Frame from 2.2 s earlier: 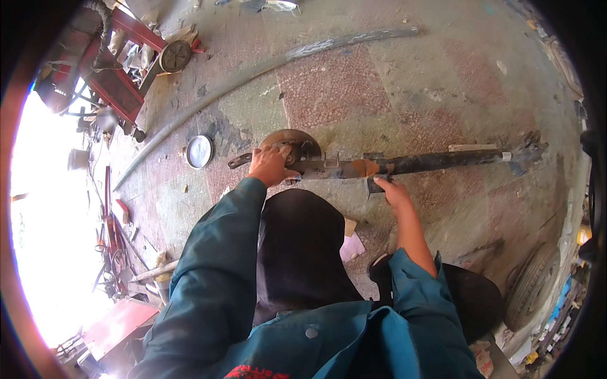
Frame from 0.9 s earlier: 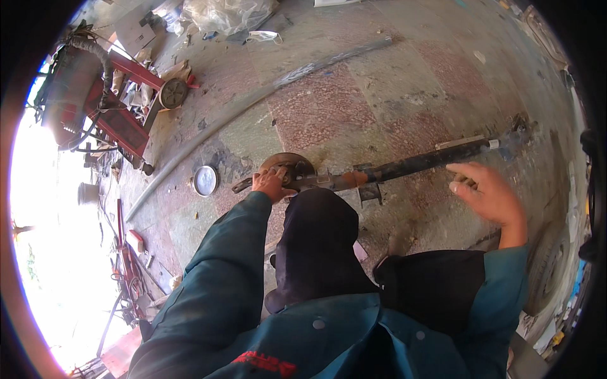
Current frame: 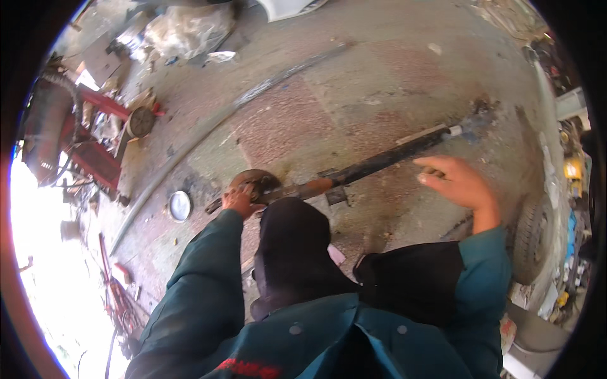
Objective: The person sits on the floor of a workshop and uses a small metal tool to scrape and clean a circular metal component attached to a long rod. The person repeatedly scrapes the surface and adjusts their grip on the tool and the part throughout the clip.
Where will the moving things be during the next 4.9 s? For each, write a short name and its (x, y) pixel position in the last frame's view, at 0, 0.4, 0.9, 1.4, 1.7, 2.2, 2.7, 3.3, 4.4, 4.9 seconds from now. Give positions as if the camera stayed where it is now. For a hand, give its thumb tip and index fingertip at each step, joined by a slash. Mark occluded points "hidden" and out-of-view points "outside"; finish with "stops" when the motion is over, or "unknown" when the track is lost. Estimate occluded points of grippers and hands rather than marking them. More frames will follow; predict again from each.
right hand: (422, 179)/(418, 164) (416, 181)/(413, 163) (416, 182)/(414, 165) (406, 185)/(404, 165) (406, 186)/(403, 165) (405, 187)/(402, 166) (404, 188)/(402, 167) (389, 169)/(397, 164) (353, 157)/(357, 169) (354, 159)/(350, 165)

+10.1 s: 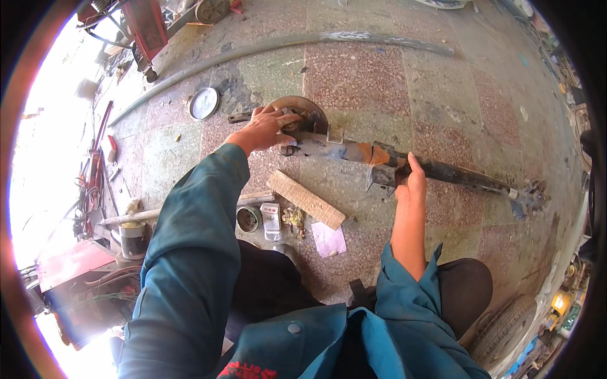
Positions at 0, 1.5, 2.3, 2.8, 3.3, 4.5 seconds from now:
long black axle tube with bracket: (453, 174) (457, 176) (471, 170) (461, 169) (446, 172) (450, 180)
flat wooden block: (306, 199) (306, 199) (341, 188) (341, 176) (344, 169) (355, 169)
left hand: (292, 143)/(300, 119) (297, 139)/(297, 109) (330, 197)/(340, 177) (344, 188)/(349, 166) (344, 176)/(360, 164) (348, 142)/(341, 142)

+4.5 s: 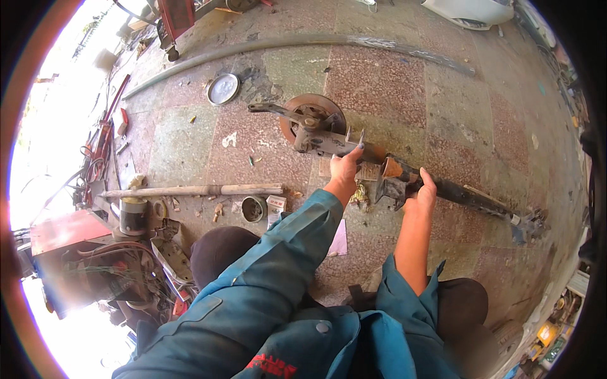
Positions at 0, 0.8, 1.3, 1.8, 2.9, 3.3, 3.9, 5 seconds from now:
long black axle tube with bracket: (461, 194) (457, 192) (460, 196) (461, 196) (463, 198) (446, 195) (446, 195) (460, 191)
left hand: (361, 145)/(354, 145) (351, 132)/(352, 134) (345, 139)/(349, 141) (351, 141)/(354, 143) (352, 138)/(354, 140) (352, 138)/(355, 140) (343, 139)/(350, 142) (330, 156)/(315, 168)
right hand: (423, 166)/(416, 166) (423, 166)/(417, 169) (423, 165)/(418, 171) (423, 164)/(419, 170) (425, 163)/(419, 169) (388, 205)/(379, 202) (345, 186)/(341, 186) (442, 171)/(431, 170)

